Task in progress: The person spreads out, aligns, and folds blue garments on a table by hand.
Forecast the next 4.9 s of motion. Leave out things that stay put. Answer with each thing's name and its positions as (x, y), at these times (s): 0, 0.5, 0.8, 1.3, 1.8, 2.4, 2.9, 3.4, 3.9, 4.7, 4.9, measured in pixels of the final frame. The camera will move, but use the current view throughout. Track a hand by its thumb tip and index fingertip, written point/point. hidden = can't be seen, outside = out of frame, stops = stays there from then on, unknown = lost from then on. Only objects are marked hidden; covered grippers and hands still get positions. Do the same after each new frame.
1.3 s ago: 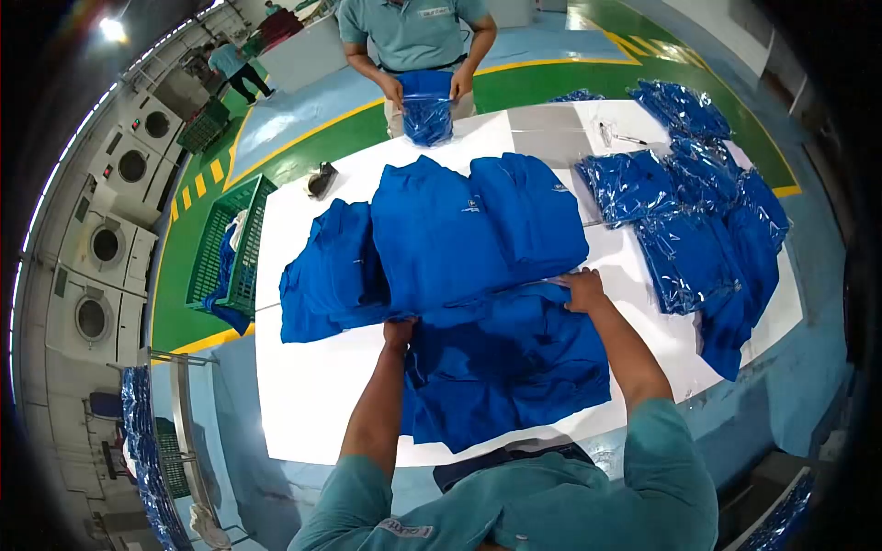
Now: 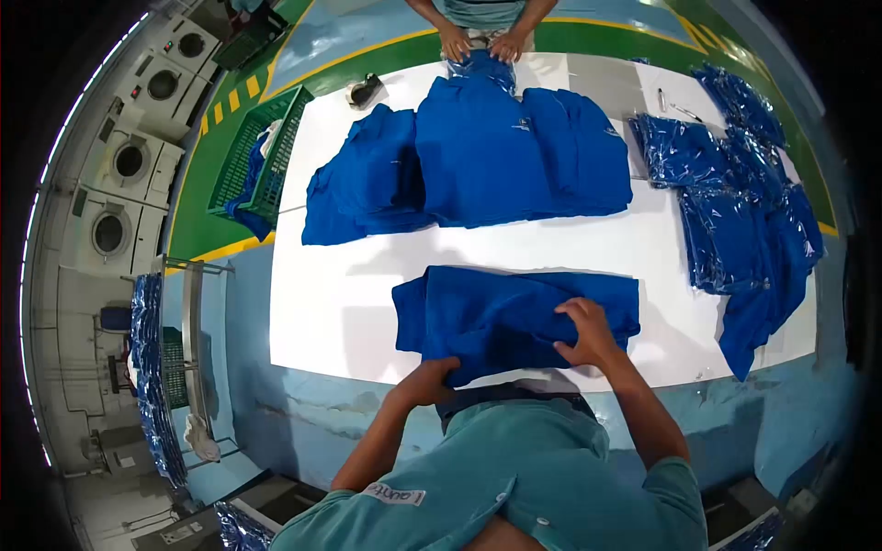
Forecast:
left hand: (449, 388)/(457, 370) (449, 346)/(445, 320) (450, 321)/(434, 297) (449, 343)/(438, 338) (451, 339)/(446, 347) (468, 337)/(458, 323) (443, 296)/(430, 289) (436, 305)/(435, 316) (443, 340)/(432, 340) (540, 341)/(538, 308) (538, 341)/(535, 308)
right hand: (562, 348)/(559, 314) (482, 356)/(476, 322) (496, 328)/(509, 301) (515, 313)/(517, 287) (523, 353)/(530, 353) (550, 345)/(555, 340) (539, 331)/(543, 319) (506, 311)/(508, 319) (515, 330)/(522, 327) (617, 318)/(622, 313) (621, 315)/(625, 302)

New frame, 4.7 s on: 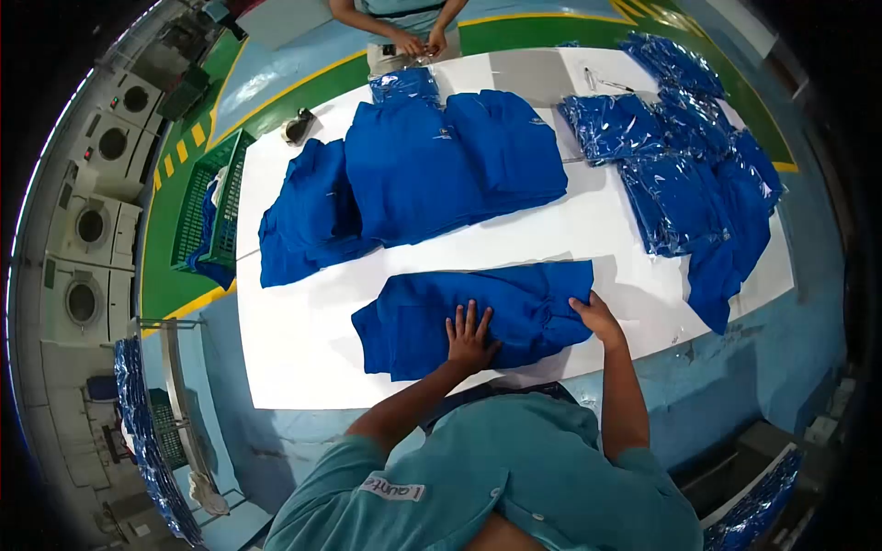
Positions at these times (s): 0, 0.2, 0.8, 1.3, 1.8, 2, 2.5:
blue collared garment: (477, 315) (475, 317) (441, 310) (451, 313) (438, 317) (418, 308) (458, 312)
left hand: (500, 340)/(491, 309) (498, 341)/(488, 309) (398, 323)/(419, 309) (417, 332)/(414, 334) (390, 330)/(401, 332) (363, 313)/(405, 299) (415, 331)/(411, 331)
right hand: (571, 302)/(577, 296) (573, 298)/(576, 286) (430, 353)/(429, 330) (480, 307)/(498, 289) (462, 326)/(463, 293) (453, 342)/(434, 323) (492, 360)/(483, 339)

